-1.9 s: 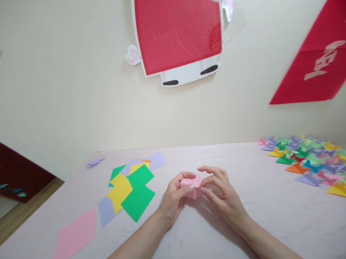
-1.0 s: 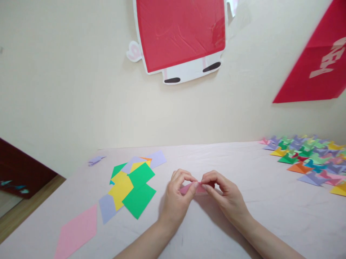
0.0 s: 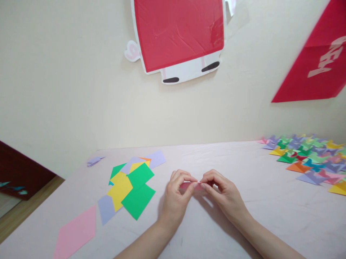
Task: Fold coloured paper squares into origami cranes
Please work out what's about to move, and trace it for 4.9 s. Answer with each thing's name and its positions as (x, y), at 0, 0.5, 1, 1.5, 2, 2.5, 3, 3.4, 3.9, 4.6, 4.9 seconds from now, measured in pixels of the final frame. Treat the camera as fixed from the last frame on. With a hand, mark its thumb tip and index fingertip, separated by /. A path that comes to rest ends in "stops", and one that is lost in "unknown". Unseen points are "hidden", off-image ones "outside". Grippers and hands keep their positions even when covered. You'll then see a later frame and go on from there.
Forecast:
partly folded pink origami paper: (194, 187) (197, 183) (200, 178) (201, 181) (201, 188) (198, 191) (198, 185) (197, 182) (198, 184) (198, 187) (202, 200)
left hand: (196, 182)/(197, 184) (191, 178)/(190, 184) (194, 182)/(197, 186) (196, 183)/(198, 188) (198, 185)/(198, 189) (197, 184)/(196, 187) (199, 186)/(198, 190) (199, 184)/(196, 191) (199, 180)/(198, 192) (200, 184)/(200, 195) (196, 190)/(198, 198)
right hand: (201, 183)/(203, 189) (206, 180)/(209, 187) (203, 188)/(199, 184) (202, 184)/(200, 184) (201, 184)/(205, 189) (199, 185)/(200, 190) (199, 183)/(199, 187) (202, 179)/(201, 183) (202, 180)/(202, 188) (201, 180)/(200, 185) (198, 189)/(202, 196)

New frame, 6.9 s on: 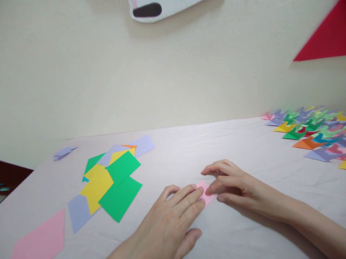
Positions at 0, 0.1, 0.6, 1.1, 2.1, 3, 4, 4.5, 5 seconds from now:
left hand: (201, 231)/(208, 205) (202, 231)/(208, 206) (204, 239)/(203, 217) (201, 236)/(210, 202) (202, 240)/(208, 210) (203, 242)/(208, 213) (203, 238)/(208, 211) (204, 239)/(210, 212) (206, 239)/(210, 212)
right hand: (217, 197)/(210, 198) (215, 197)/(210, 200) (213, 200)/(208, 209) (218, 193)/(211, 195) (214, 196)/(206, 199) (213, 195)/(211, 201) (204, 189)/(208, 195) stops

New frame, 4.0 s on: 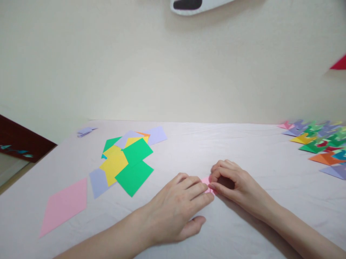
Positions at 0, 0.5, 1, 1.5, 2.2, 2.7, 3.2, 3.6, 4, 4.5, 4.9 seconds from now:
partly folded pink origami paper: (209, 186) (208, 186) (208, 186) (209, 184) (208, 186) (205, 186) (202, 189) stops
left hand: (206, 222)/(214, 201) (208, 223)/(215, 202) (209, 223)/(216, 202) (209, 223)/(215, 202) (210, 224)/(213, 197) (207, 214)/(210, 194) (200, 204)/(208, 194) (201, 195)/(199, 199) (198, 190)/(197, 197) stops
right hand: (211, 182)/(215, 188) (210, 181)/(213, 186) (211, 180)/(214, 187) (214, 186)/(210, 179) (224, 175)/(219, 173) (213, 187)/(208, 190) (214, 196)/(207, 199) (211, 191)/(207, 198) (216, 204)/(202, 203) (217, 204)/(204, 206) (215, 202)/(201, 204)

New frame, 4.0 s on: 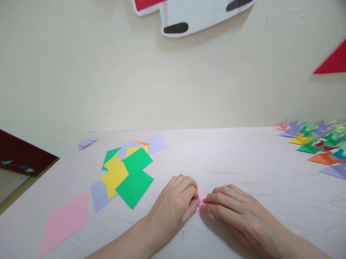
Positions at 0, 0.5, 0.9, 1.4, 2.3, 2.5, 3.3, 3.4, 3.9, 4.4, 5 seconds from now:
partly folded pink origami paper: (201, 199) (200, 200) (201, 199) (201, 199) (200, 200) (198, 197) (198, 197) (198, 196) (199, 201) (201, 202) (215, 201)
left hand: (199, 198)/(198, 206) (198, 200)/(197, 206) (197, 199)/(197, 206) (196, 197)/(195, 204) (194, 198)/(201, 199) (193, 198)/(196, 201) (191, 200)/(197, 197) (190, 201)/(197, 198) (188, 202)/(197, 198) (188, 207)/(199, 201) (199, 212)/(215, 205)
right hand: (216, 213)/(202, 213) (217, 212)/(205, 215) (216, 211)/(202, 214) (218, 209)/(203, 214) (215, 213)/(200, 211) (216, 215)/(202, 212) (214, 216)/(199, 211) (214, 215)/(199, 211) (218, 209)/(204, 212) (222, 208)/(215, 204) (219, 201)/(218, 212)

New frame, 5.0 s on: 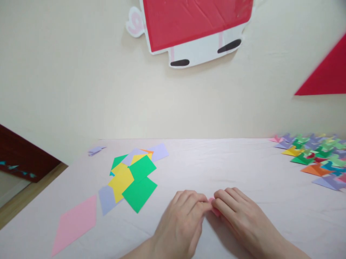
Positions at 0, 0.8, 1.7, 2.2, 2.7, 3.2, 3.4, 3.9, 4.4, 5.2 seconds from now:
left hand: (199, 216)/(214, 209) (210, 233)/(216, 218) (210, 232)/(218, 217) (212, 236)/(221, 216) (212, 236)/(220, 216) (211, 233)/(220, 217) (211, 233)/(219, 216) (210, 233)/(216, 219) (214, 238)/(219, 216) (223, 250)/(219, 215)
right hand: (217, 205)/(217, 217) (227, 213)/(223, 216) (221, 203)/(223, 211) (219, 201)/(222, 209) (218, 201)/(223, 208) (225, 201)/(219, 199) (221, 204)/(216, 199) (222, 201)/(222, 205) (219, 201)/(222, 208) (229, 200)/(219, 193)

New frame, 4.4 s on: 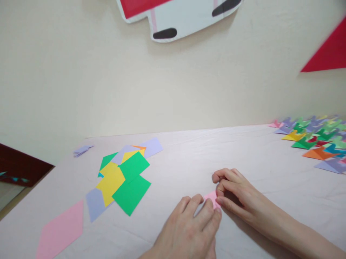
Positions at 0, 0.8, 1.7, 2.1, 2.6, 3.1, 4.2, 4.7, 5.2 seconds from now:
partly folded pink origami paper: (212, 200) (216, 199) (201, 202) (199, 200) (197, 199) (198, 199) (196, 199) (196, 200) (193, 201)
left hand: (215, 236)/(219, 212) (224, 248)/(218, 211) (205, 220)/(204, 202) (197, 207)/(197, 212) (191, 200)/(191, 206) (190, 199)/(190, 204) (189, 200)/(195, 198) (192, 200)/(195, 197) (181, 204)/(189, 200)
right hand: (219, 196)/(222, 204) (229, 194)/(218, 188) (212, 196)/(204, 201) (213, 200)/(207, 209) (217, 209)/(200, 208) (216, 208)/(201, 211) (221, 205)/(207, 210) (216, 217)/(200, 205) (211, 208)/(202, 208)

